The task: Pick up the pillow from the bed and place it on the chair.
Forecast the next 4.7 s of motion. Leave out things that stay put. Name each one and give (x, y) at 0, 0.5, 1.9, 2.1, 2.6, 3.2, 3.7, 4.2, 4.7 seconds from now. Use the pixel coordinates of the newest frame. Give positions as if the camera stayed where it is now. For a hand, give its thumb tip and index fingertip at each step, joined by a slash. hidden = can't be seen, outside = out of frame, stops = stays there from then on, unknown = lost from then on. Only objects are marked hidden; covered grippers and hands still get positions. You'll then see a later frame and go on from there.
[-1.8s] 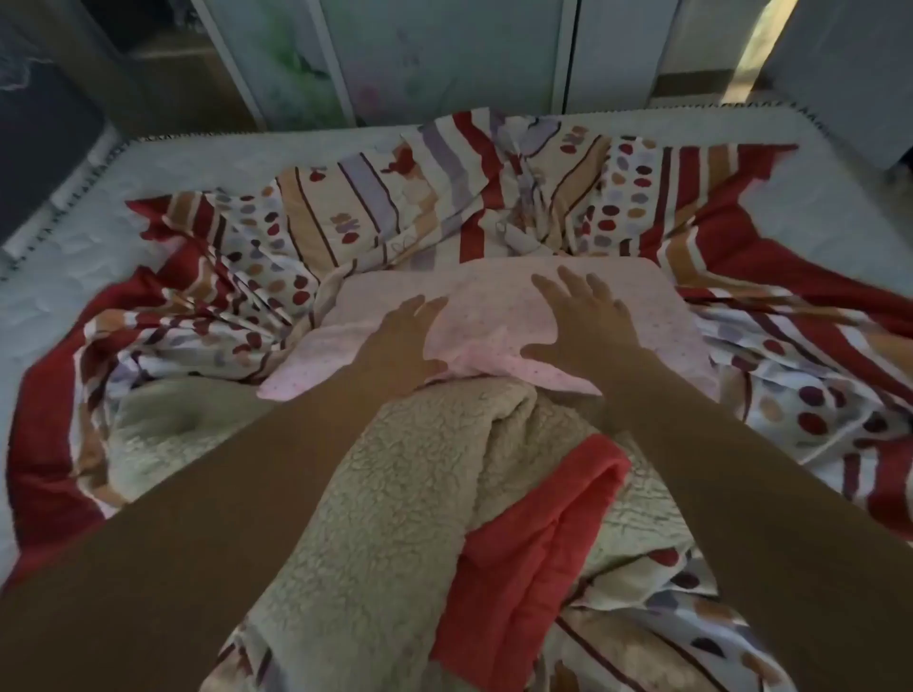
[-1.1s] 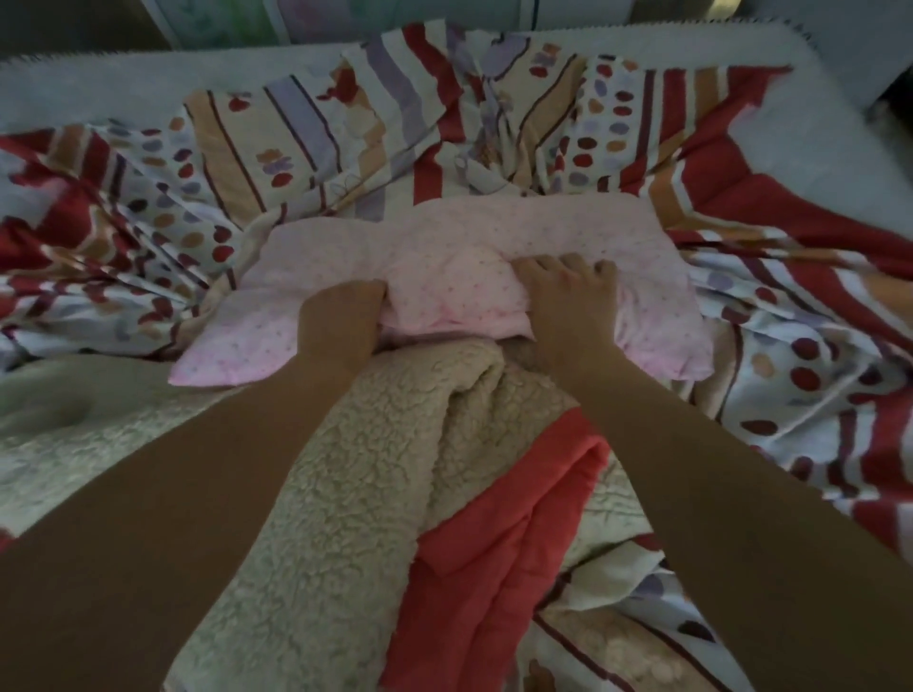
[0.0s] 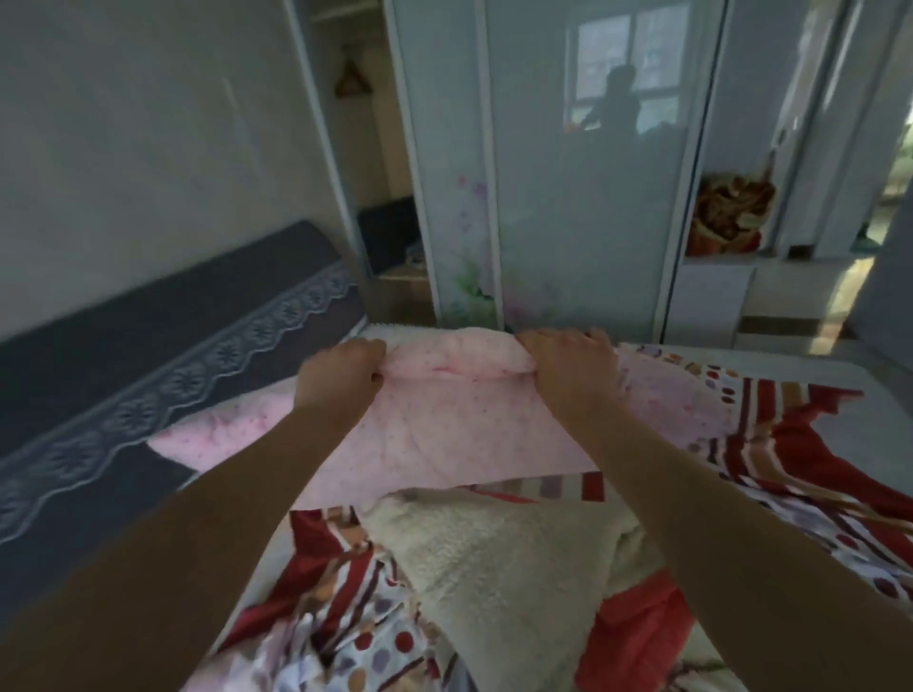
pink dotted pillow: (456, 417) outside hidden hidden hidden hidden hidden hidden hidden
left hand: (372, 369)/(375, 373) outside unknown
right hand: (538, 354)/(525, 343) (84, 290)/(75, 270) unknown

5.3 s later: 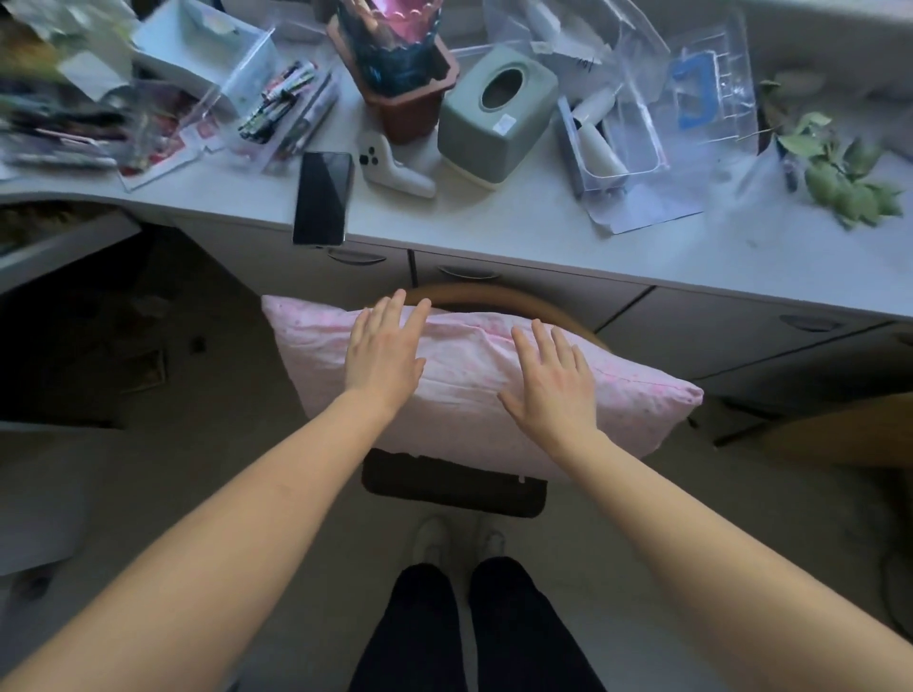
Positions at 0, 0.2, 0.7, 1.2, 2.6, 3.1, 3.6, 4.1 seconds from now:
pink dotted pillow: (464, 388) (458, 389) (467, 389) (466, 381) (461, 428) (476, 429) stops
left hand: (421, 356)/(422, 296) (413, 368)/(419, 310) (420, 439)/(430, 380) (415, 430)/(427, 363) (396, 398)/(413, 386) (434, 393)/(448, 337) (546, 262)/(587, 151) unknown
right hand: (502, 391)/(522, 332) (490, 404)/(512, 342) (502, 459)/(519, 396) (502, 446)/(525, 374) (541, 413)/(534, 419) (513, 403)/(527, 346) (613, 280)/(675, 184) unknown

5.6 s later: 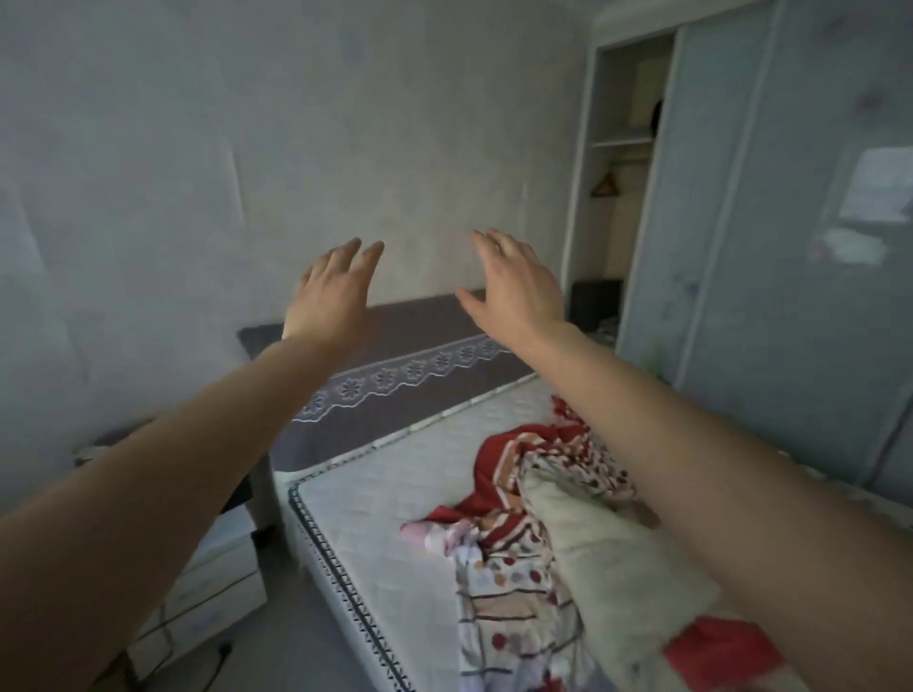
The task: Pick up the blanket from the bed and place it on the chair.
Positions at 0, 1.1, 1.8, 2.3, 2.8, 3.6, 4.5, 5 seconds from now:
cream and red fleece blanket: (628, 578) (628, 578) (628, 578) (628, 578) (628, 578) (628, 578) (662, 596) (665, 589)
left hand: (376, 307)/(373, 238) (611, 347)/(623, 304) (649, 430)/(666, 387) (644, 491)/(660, 453) (645, 542)/(662, 503) (619, 578)/(633, 527) (623, 593)/(635, 558) (629, 571)/(634, 562)
right hand: (459, 284)/(477, 226) (666, 352)/(688, 318) (685, 424)/(715, 394) (682, 507)/(710, 476) (694, 565)/(712, 528) (708, 634)/(719, 578) (714, 621)/(717, 599) (712, 609)/(717, 597)

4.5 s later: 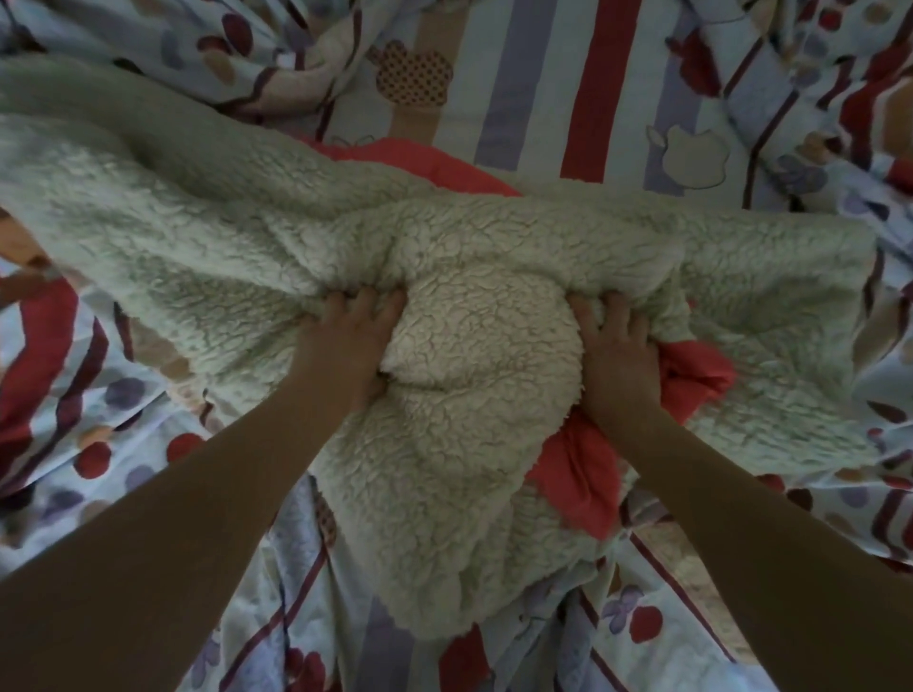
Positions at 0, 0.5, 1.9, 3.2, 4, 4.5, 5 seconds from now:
cream and red fleece blanket: (471, 342) (476, 355) outside (345, 559) (378, 495) (358, 550) outside
left hand: (390, 387)/(396, 284) (386, 365)/(391, 325) outside (259, 549)/(154, 409) (283, 494)/(239, 377) (266, 534)/(226, 438) unknown
right hand: (574, 349)/(581, 299) (579, 354)/(590, 319) (527, 683)/(517, 573) (467, 529)/(560, 375) (459, 455)/(537, 342) (457, 498)/(516, 394) outside/(614, 508)

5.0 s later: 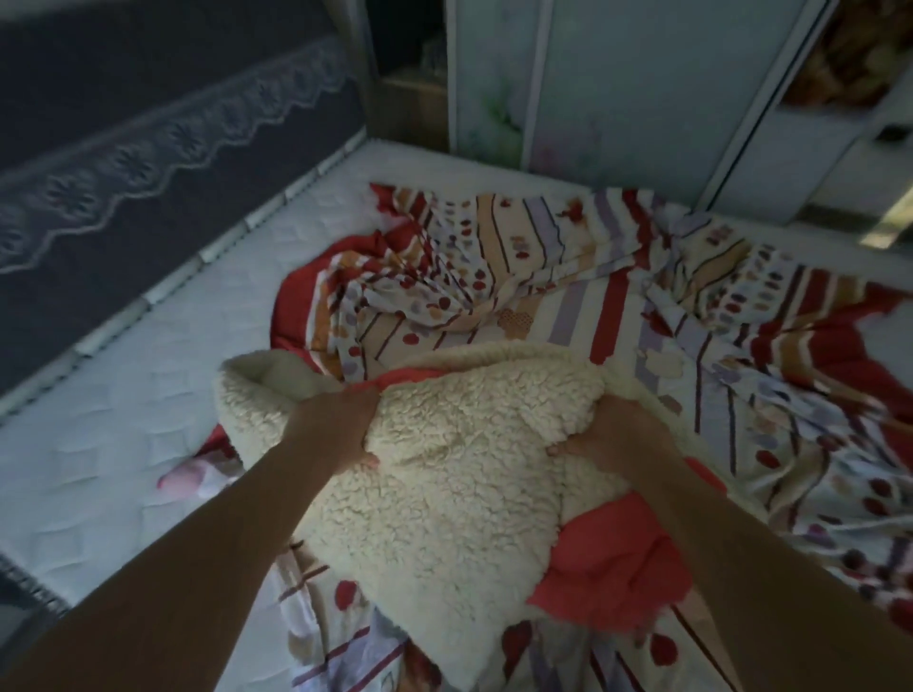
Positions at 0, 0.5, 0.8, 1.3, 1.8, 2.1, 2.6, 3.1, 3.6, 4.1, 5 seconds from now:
cream and red fleece blanket: (464, 485) (297, 473) outside hidden hidden hidden hidden hidden hidden hidden hidden
left hand: (387, 465)/(383, 388) (1, 528)/outside unknown
right hand: (536, 448)/(576, 393) (373, 429)/(450, 294) outside/(94, 360) unknown

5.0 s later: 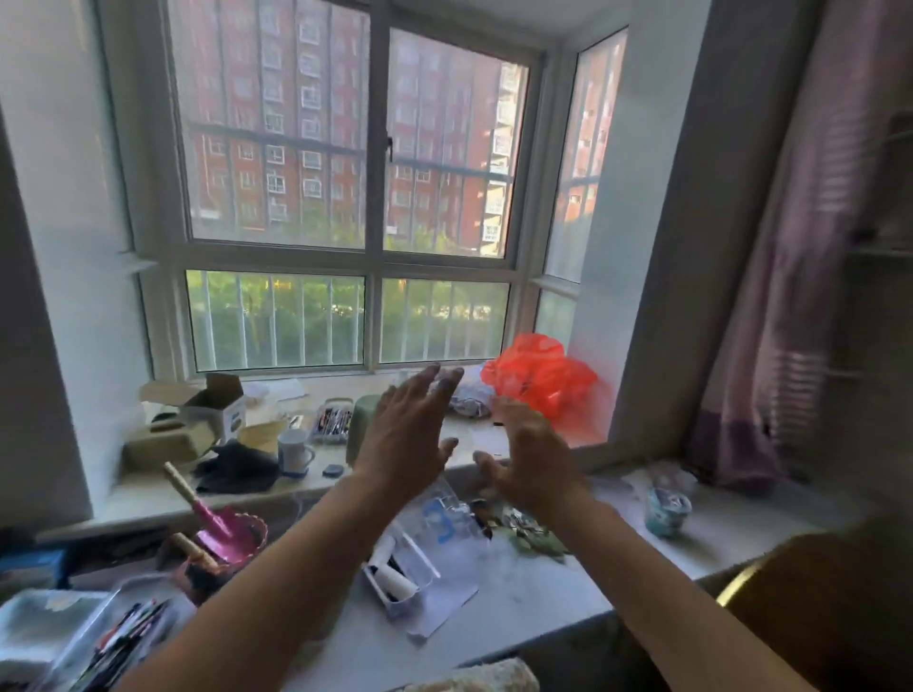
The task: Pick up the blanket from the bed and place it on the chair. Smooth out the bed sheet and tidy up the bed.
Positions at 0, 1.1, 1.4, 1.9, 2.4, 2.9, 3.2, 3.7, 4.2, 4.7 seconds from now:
left hand: (454, 443)/(455, 365) outside unknown
right hand: (475, 454)/(493, 395) outside unknown

